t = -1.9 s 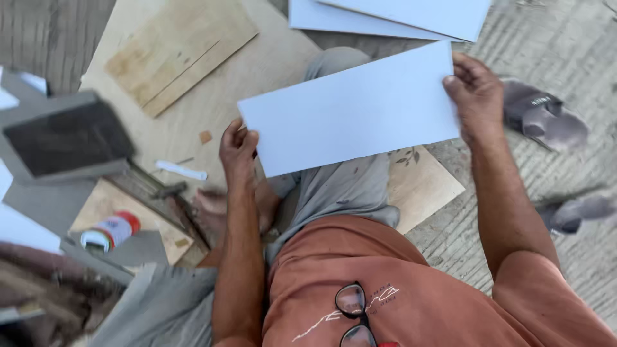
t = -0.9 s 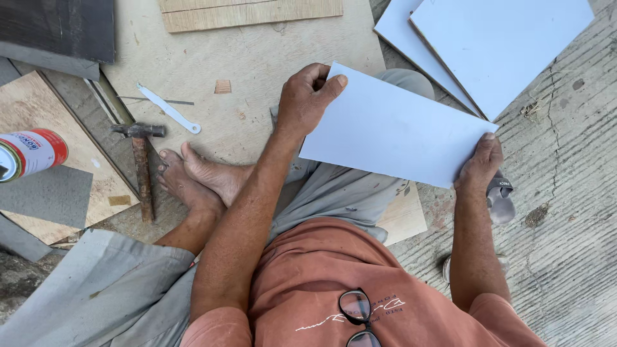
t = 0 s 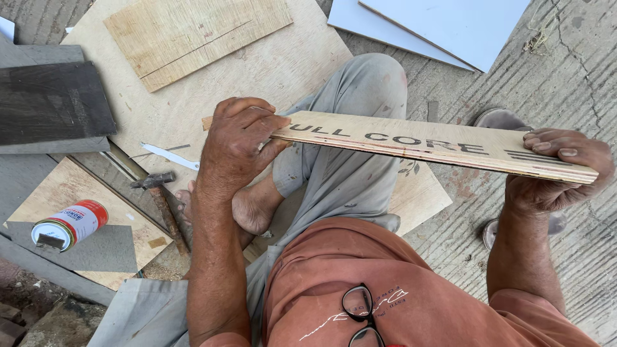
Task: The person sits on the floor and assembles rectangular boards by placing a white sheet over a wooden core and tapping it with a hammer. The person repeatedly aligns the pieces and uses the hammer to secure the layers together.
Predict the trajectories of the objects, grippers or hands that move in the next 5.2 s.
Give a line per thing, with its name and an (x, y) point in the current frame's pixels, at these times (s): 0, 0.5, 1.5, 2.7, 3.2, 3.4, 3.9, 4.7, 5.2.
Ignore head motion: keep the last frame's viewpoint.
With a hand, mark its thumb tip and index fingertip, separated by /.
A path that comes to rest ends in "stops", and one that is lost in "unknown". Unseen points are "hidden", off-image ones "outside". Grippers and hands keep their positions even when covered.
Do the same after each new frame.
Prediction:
white-faced plywood board: (424, 145) (457, 160) (367, 193) (158, 146) (213, 170) (168, 177) (106, 185) (248, 86) (242, 88)
left hand: (290, 146)/(286, 128) (340, 172)/(339, 154) (449, 204)/(441, 188) (21, 147)/(53, 121) outside/(5, 134) outside outside (200, 149)/(206, 147) (192, 148)/(201, 145)
right hand: (561, 180)/(564, 153) (564, 198)/(569, 175) (469, 195)/(450, 172) (204, 177)/(193, 131) (246, 181)/(238, 158) (256, 185)/(246, 165) (282, 189)/(267, 163) (302, 20)/outside (302, 33)/outside

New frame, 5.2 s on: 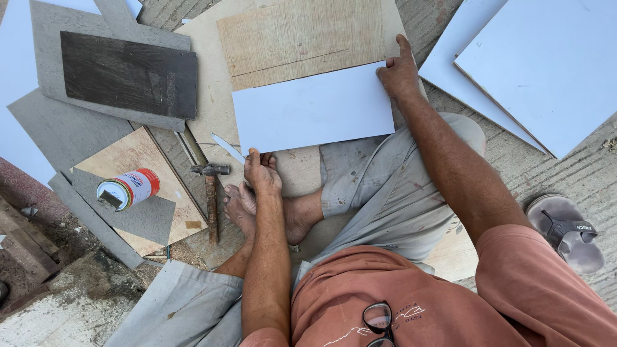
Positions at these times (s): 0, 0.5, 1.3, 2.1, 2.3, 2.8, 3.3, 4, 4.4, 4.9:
white-faced plywood board: (313, 109) (322, 96) stops
wooden-handled hammer: (211, 198) (211, 198) (211, 175) (221, 159) (217, 150) (215, 114) (239, 106) (282, 95) (299, 95) (322, 85)
left hand: (250, 147)/(257, 146) (264, 137)/(272, 145) (224, 174)/(213, 173) (236, 153)/(229, 153) (230, 147)/(225, 145) (223, 114)/(220, 116) (246, 110)/(242, 109) (291, 106)/(284, 112) (302, 107)/(294, 113) (313, 103)/(308, 111)
right hand: (380, 72)/(402, 32) (396, 58)/(413, 12) (294, 127)/(289, 97) (298, 128)/(293, 95) (297, 128)/(291, 96) (297, 132)/(290, 99) (296, 130)/(291, 101) (319, 101)/(325, 81) (314, 99)/(320, 78) (341, 102)/(364, 67)

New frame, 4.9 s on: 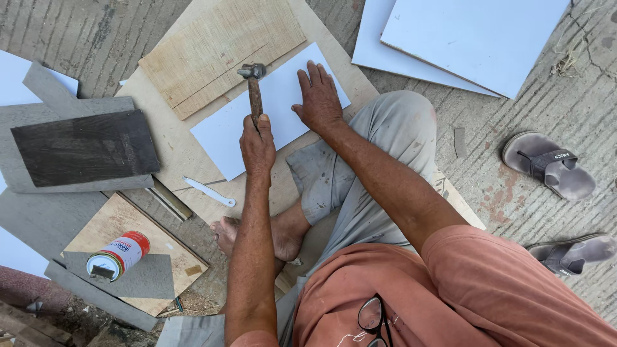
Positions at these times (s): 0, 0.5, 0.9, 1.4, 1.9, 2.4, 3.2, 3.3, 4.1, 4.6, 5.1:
wooden-handled hammer: (255, 102) (279, 86) (276, 89) (292, 74) (286, 75) (300, 94) (303, 107) (302, 111) (310, 131) (294, 138) (272, 151)
left hand: (264, 118)/(264, 128) (286, 102)/(280, 109) (284, 97)/(277, 108) (298, 79)/(287, 87) (290, 84)/(279, 95) (304, 99)/(290, 105) (306, 122)/(294, 124) (305, 124)/(292, 129) (312, 147)/(297, 151) (296, 155)/(282, 156) (275, 162)/(259, 163)
right hand: (293, 109)/(303, 70) (293, 113)/(304, 83) (297, 127)/(302, 93) (297, 127)/(303, 96) (297, 131)/(291, 110) (300, 138)/(292, 111) (323, 55)/(327, 42) (308, 59)/(313, 32) (306, 82)/(299, 28) (309, 77)/(301, 26) (313, 73)/(311, 32)

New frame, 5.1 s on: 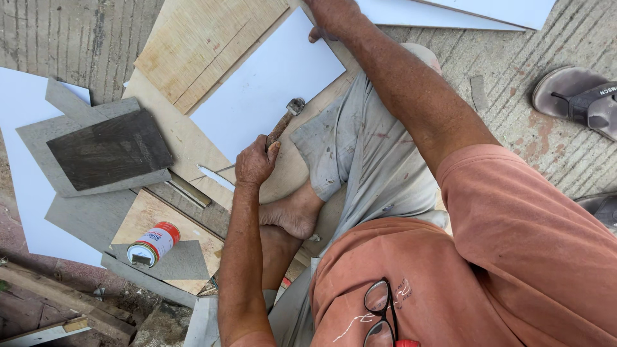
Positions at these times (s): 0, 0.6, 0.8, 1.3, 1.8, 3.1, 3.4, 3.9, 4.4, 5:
white-faced plywood board: (268, 85) (268, 85) (268, 85) (268, 85) (268, 85) (268, 85) (268, 85) (268, 85) (268, 85) (255, 93)
wooden-handled hammer: (277, 130) (251, 154) (250, 162) (230, 184) (215, 177) (208, 140) (195, 145) (202, 153) (200, 180) (202, 194)
left hand: (280, 140)/(267, 144) (259, 161)/(244, 163) (257, 167)/(244, 168) (238, 190)/(228, 193) (226, 186)/(220, 192) (223, 148)/(222, 159) (210, 151)/(212, 161) (215, 156)/(213, 166) (212, 182)/(206, 187) (227, 126)/(198, 135)
right hand: (309, 40)/outside (271, 99)/(248, 74) (275, 99)/(253, 73) (283, 96)/(259, 71) (284, 95)/(261, 70) (272, 91)/(255, 63) (275, 92)/(257, 63) (275, 90)/(257, 62) (277, 57)/(274, 6) (299, 38)/outside

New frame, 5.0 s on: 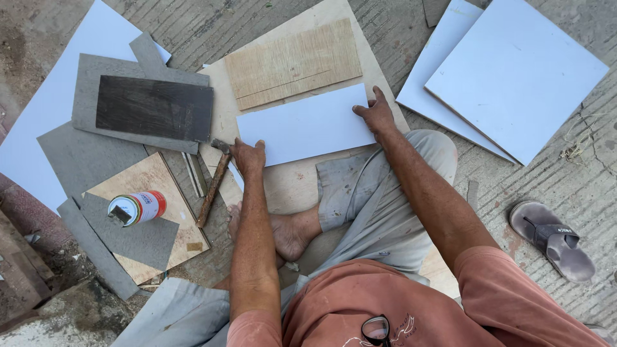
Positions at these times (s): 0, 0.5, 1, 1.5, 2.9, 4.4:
white-faced plywood board: (306, 125) (317, 155) (312, 168) (309, 172) (306, 176) (326, 131)
wooden-handled hammer: (215, 180) (215, 180) (215, 180) (215, 180) (215, 180) (278, 133)
left hand: (263, 141)/(234, 138) (269, 152)/(258, 141) (257, 146)/(241, 133) (253, 149)/(238, 139) (252, 162)/(244, 147) (276, 138)/(278, 148)
right hand: (355, 105)/(378, 83) (386, 174)/(386, 152) (395, 201)/(397, 191) (385, 212)/(386, 203) (372, 207)/(384, 175) (347, 136)/(345, 107)

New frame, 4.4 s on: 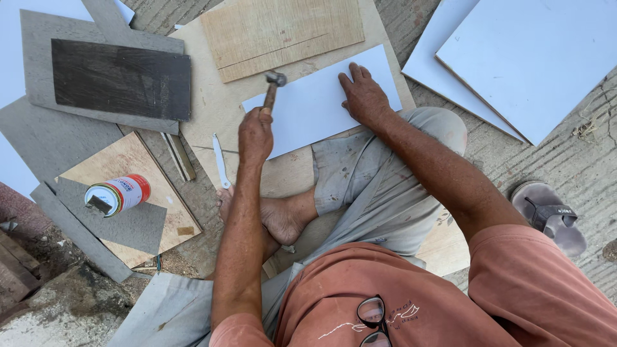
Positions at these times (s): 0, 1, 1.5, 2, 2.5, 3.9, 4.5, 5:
white-faced plywood board: (321, 101) (321, 101) (315, 97) (312, 104) (347, 125) (560, 83) stops
wooden-handled hammer: (267, 106) (269, 112) (208, 149) (208, 171) stops
left hand: (266, 111)/(268, 121) (267, 112)/(263, 118) (215, 143)/(204, 134) (249, 134)/(241, 130) (234, 124)/(238, 118) (273, 144)/(273, 141) (265, 147)/(267, 146) (259, 147)/(260, 145)
right hand: (344, 106)/(342, 73) (345, 111)/(343, 70) (364, 79)/(389, 46) (356, 74)/(386, 47) (407, 133)/(397, 118) (459, 80)/(477, 41) (416, 85)/(428, 32) (414, 60)/(413, 20)

